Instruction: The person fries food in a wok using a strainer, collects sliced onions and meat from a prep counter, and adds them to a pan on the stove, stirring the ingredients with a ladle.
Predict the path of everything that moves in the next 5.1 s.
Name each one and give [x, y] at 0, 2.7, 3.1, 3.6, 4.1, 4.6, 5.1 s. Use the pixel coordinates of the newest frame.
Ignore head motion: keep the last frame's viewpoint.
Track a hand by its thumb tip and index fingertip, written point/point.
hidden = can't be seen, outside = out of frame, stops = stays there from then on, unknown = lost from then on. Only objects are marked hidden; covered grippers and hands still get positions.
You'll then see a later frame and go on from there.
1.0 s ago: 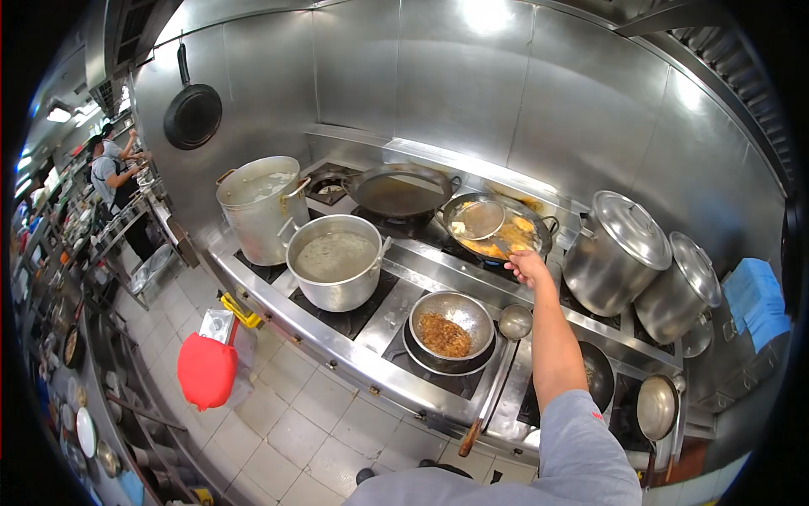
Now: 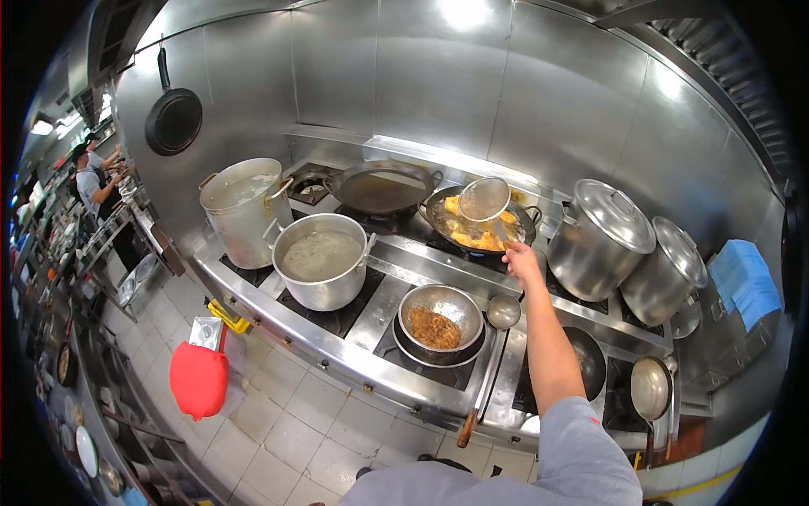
mesh strainer with wooden handle: hidden [456, 201] [475, 190] [435, 325] [439, 319] stops
long metal ladle with wooden handle: [503, 312] [503, 312] [503, 312] [503, 312] [504, 314] [512, 313] [489, 213]

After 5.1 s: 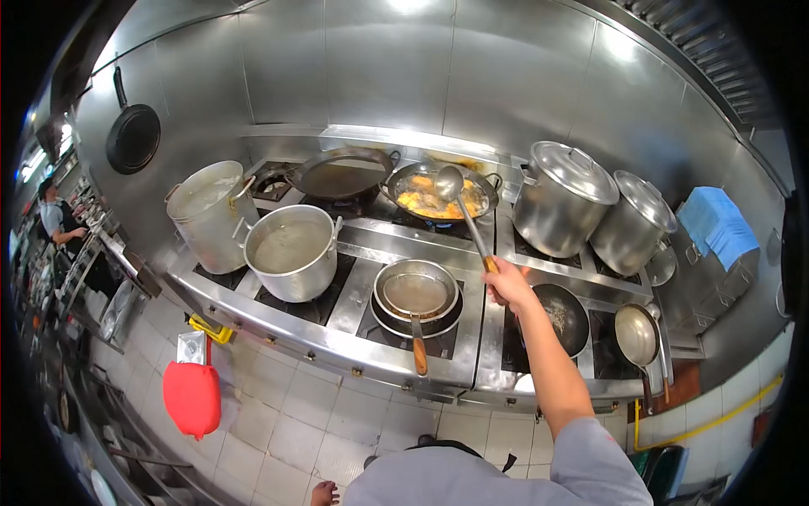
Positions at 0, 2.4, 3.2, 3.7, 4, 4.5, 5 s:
long metal ladle with wooden handle: [449, 182] [452, 188] [451, 193] [460, 205] [522, 263] [555, 333] [577, 317]
scoop of pale fried meat pieces: hidden [447, 190] [447, 196] [454, 205] [515, 262] [543, 333] [564, 339]
left hand: [332, 481]/[335, 482] [327, 500]/[332, 499] [305, 494]/[305, 493] [302, 491]/[303, 490] [311, 485]/[313, 485] [316, 467]/[316, 466] outside
right hand: [486, 275]/[484, 264] [476, 231]/[475, 233] [474, 251]/[474, 253] [502, 279]/[497, 279] [559, 378]/[553, 366] [568, 413]/[568, 402] [593, 415]/[602, 392]

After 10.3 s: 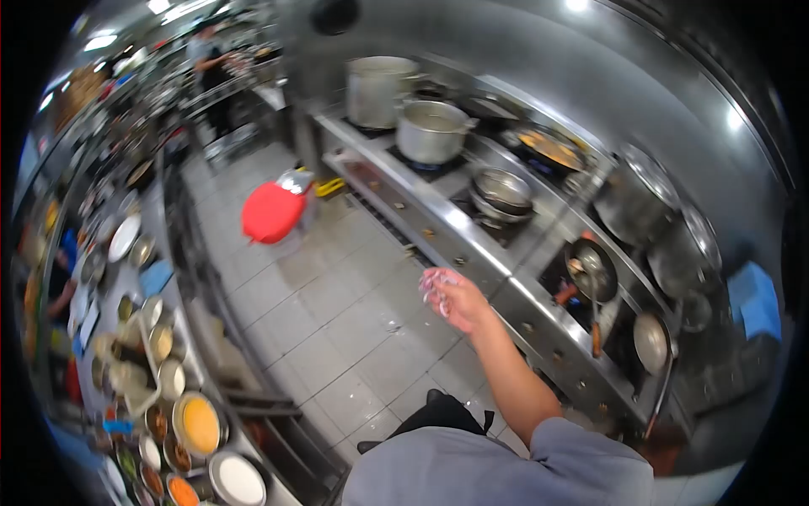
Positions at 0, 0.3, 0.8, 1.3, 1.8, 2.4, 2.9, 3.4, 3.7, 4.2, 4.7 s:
long metal ladle with wooden handle: [589, 261] [589, 261] [589, 261] [589, 261] [601, 262] [609, 272] [600, 277] [587, 264] [593, 275] [595, 264] [610, 273]
scoop of pale fried meat pieces: [575, 266] [575, 266] [575, 266] [575, 266] [575, 266] [575, 266] [575, 266] [600, 269] [617, 272] stops
handful of sliced red onions: [436, 291] [592, 250] [579, 282] [579, 282] [579, 282] [593, 278] [592, 276] [601, 281] [589, 267] stops
left hand: [340, 481]/[340, 480] [368, 447]/[365, 446] [399, 390]/[395, 388] [391, 370]/[387, 369] [383, 356]/[381, 361] [396, 332]/[393, 335] [414, 369]/[410, 371] [424, 368]/[421, 369] [415, 349]/[411, 350] [414, 355]/[411, 356] [413, 356]/[409, 356]
right hand: [437, 278]/[430, 273] [599, 242]/[597, 237] [611, 248]/[610, 244] [610, 273]/[613, 276] [591, 327]/[595, 320] [594, 333]/[604, 327] [608, 349]/[612, 338] [601, 337]/[599, 330] [601, 337]/[601, 331] stops

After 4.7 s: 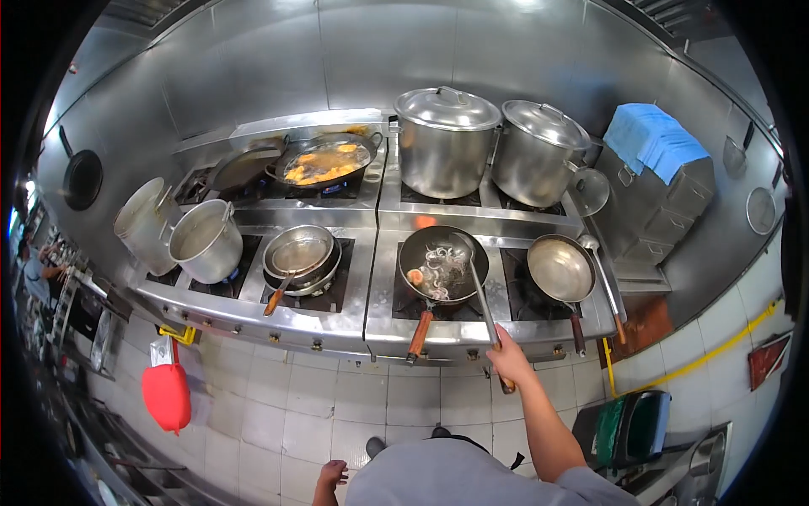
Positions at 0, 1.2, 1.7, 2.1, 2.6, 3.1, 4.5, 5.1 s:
long metal ladle with wooden handle: [464, 249] [455, 262] [457, 248] [434, 277] [440, 266] [446, 270] [449, 261] [455, 269]
scoop of pale fried meat pieces: [415, 276] [472, 269] [426, 278] [425, 285] [441, 289] [437, 281] [463, 279] [424, 280]
handful of sliced red onions: [440, 269] [435, 273] [442, 274] [455, 267] [462, 268] [442, 283] [447, 290] [438, 289]
right hand: [488, 348]/[493, 325] [500, 355]/[499, 329] [493, 349]/[496, 325] [505, 363]/[498, 339] [492, 358]/[490, 334] [499, 364]/[499, 340] [504, 355]/[505, 327] [507, 371]/[507, 344]

